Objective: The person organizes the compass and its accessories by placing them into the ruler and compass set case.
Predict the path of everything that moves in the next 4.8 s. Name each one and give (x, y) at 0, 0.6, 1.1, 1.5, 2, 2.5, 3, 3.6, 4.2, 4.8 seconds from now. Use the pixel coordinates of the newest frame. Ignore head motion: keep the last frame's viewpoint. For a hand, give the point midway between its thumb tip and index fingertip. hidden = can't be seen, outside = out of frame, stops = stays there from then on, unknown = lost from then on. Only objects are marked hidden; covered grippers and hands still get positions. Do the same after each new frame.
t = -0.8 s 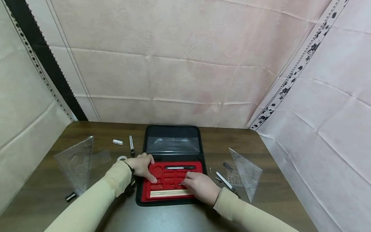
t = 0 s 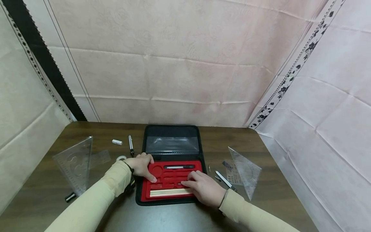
thin silver compass needle attachment: (209, 169) (209, 168) (208, 167) hidden hidden hidden (191, 183) stops
right hand: (184, 186) (208, 167) (208, 167) (201, 168) (193, 180) (190, 183) (191, 187) (192, 189) (211, 178) (226, 181)

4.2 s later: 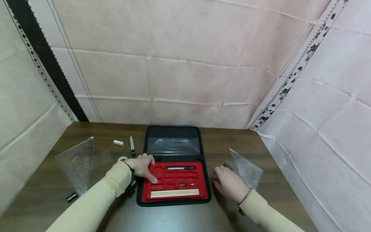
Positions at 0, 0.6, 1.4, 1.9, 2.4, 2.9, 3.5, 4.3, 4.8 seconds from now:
silver divider compass with black head: (224, 180) (223, 179) (221, 180) (221, 180) (215, 175) (185, 172) (178, 173) stops
right hand: (212, 179) (227, 182) (227, 187) (226, 185) (218, 178) (189, 175) (178, 175) (184, 178) (186, 175)

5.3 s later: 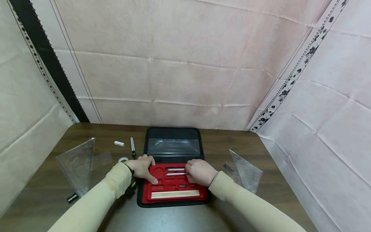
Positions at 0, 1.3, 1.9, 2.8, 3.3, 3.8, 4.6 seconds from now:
right hand: (186, 175) (182, 175) (178, 176) (179, 178) (179, 178) (188, 179) (194, 178)

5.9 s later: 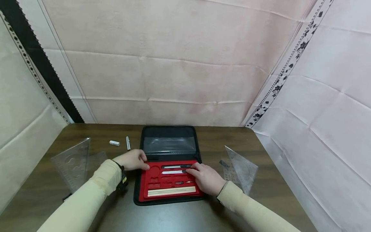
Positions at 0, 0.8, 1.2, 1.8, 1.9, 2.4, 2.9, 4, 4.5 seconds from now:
silver drawing compass with black head: (128, 145) (128, 146) (131, 146) (141, 143) (143, 144) (146, 146) (142, 140) (174, 172) (163, 171)
left hand: (146, 165) (128, 157) (127, 157) (133, 151) (135, 152) (138, 152) (133, 140) (169, 172) (152, 172)

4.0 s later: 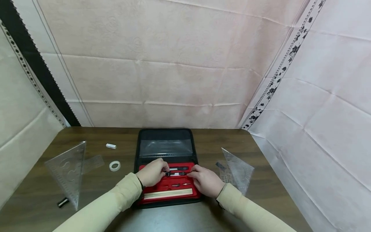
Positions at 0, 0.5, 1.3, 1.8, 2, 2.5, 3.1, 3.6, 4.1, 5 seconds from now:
silver drawing compass with black head: (170, 174) (160, 173) (170, 176) (175, 179) stops
small white eraser: (111, 146) (111, 146) (111, 146) (111, 146) (111, 146) (111, 146) (111, 146) (111, 146) (115, 148) (123, 150)
left hand: (166, 174) (149, 174) (156, 177) (161, 179) (157, 177) (157, 178) (158, 178) (153, 173) (118, 148) (121, 153)
right hand: (188, 179) (188, 173) (188, 172) (186, 170) (182, 170) stops

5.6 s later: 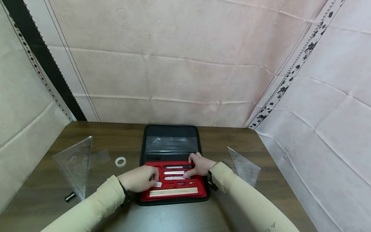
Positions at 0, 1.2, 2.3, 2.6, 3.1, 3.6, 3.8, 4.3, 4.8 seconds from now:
small white tape roll: (121, 162) (121, 162) (121, 162) (121, 162) (121, 162) (121, 163) (121, 161) (128, 162) (156, 168)
left hand: (156, 184) (155, 183) (155, 181) (155, 182) (147, 169) (122, 159) (121, 160) (129, 160) (158, 169)

